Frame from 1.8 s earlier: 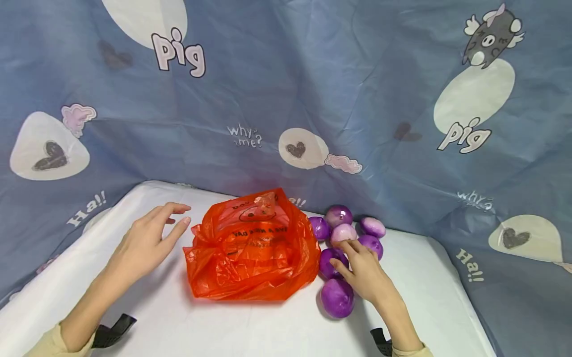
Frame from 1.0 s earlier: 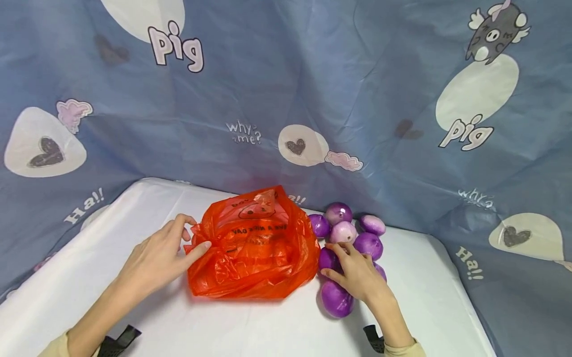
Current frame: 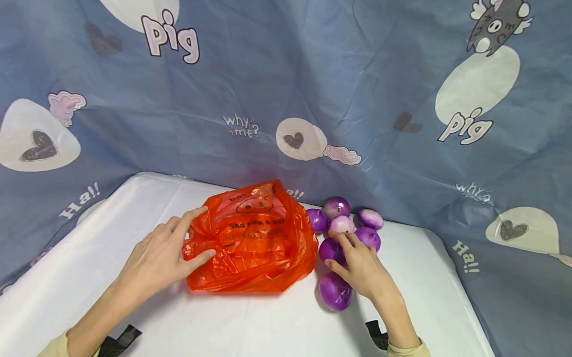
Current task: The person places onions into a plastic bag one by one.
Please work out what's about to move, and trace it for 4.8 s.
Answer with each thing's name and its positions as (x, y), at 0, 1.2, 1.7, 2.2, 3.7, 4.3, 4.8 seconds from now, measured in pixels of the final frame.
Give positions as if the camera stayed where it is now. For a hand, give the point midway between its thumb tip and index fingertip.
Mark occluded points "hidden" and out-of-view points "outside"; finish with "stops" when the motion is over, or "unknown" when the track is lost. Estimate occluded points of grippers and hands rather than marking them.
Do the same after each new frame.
purple onion: (331, 252) (327, 232) (300, 228) (253, 233) (235, 222) stops
right hand: (322, 246) (314, 233) (286, 230) (239, 237) (223, 223) (219, 225) (219, 227)

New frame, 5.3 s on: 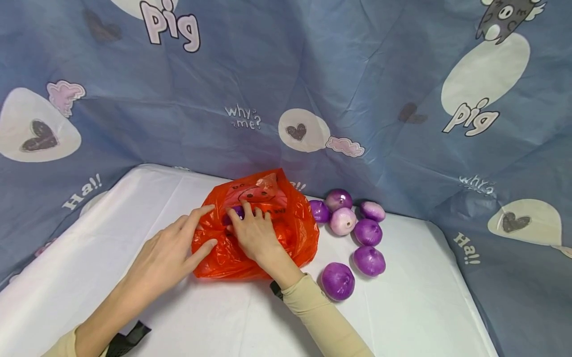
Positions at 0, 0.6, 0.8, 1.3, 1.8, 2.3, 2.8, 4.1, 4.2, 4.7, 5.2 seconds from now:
right hand: (221, 217) (222, 220) (226, 221) (246, 223) (272, 219) (322, 212) (332, 214) (332, 220) (332, 220) (328, 222) (327, 229)

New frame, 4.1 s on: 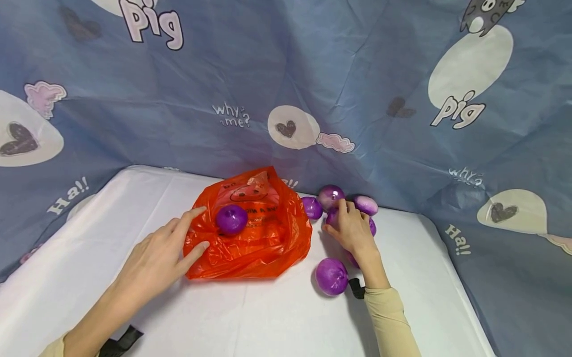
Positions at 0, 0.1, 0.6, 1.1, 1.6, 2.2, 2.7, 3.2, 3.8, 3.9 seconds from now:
purple onion with pale underside: (335, 219) (335, 219) (335, 220) (331, 224) (328, 222) (327, 217) (309, 202) (278, 202) (246, 220) (244, 220)
right hand: (325, 216) (325, 216) (321, 218) (320, 226) (319, 220) (317, 216) (299, 203) (268, 208) (234, 226) (231, 227)

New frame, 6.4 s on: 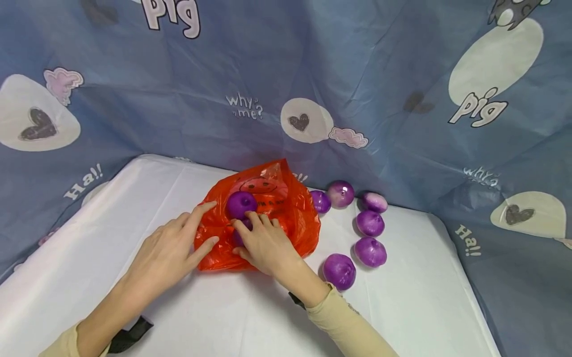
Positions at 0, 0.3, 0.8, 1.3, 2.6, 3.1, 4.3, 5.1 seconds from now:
purple onion: (370, 223) (370, 223) (370, 223) (370, 223) (369, 222) (368, 224) (373, 214) (341, 205)
right hand: (228, 237) (235, 239) (283, 240) (338, 226) (359, 218) (359, 219) (365, 212) (329, 205)

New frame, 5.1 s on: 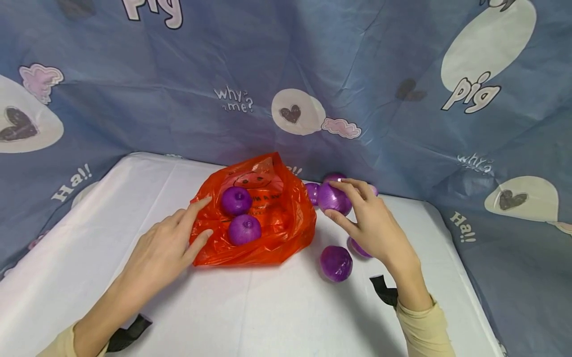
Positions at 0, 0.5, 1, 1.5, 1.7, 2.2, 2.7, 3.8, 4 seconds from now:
purple onion: (334, 198) (306, 198) (271, 207) (239, 213) (233, 216) (225, 215) stops
right hand: (323, 198) (292, 203) (257, 213) (226, 222) (220, 222) (213, 213) (224, 225) (270, 217) (287, 204)

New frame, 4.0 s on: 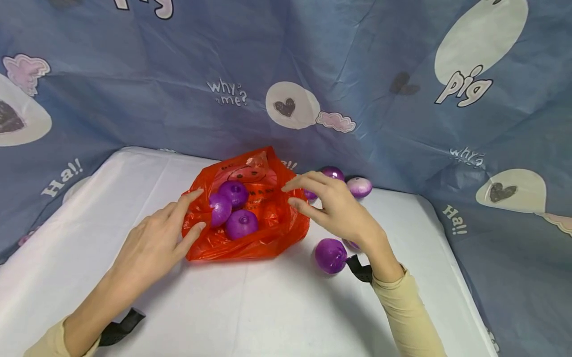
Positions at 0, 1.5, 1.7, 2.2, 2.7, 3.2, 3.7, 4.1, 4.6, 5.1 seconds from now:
purple onion: (310, 193) (309, 187) (309, 187) (307, 188) (310, 189) (315, 185) (316, 175) (310, 166) (266, 184) (229, 215)
right hand: (282, 198) (298, 189) (295, 190) (295, 191) (298, 193) (303, 189) (303, 177) (300, 168) (256, 191) (220, 224)

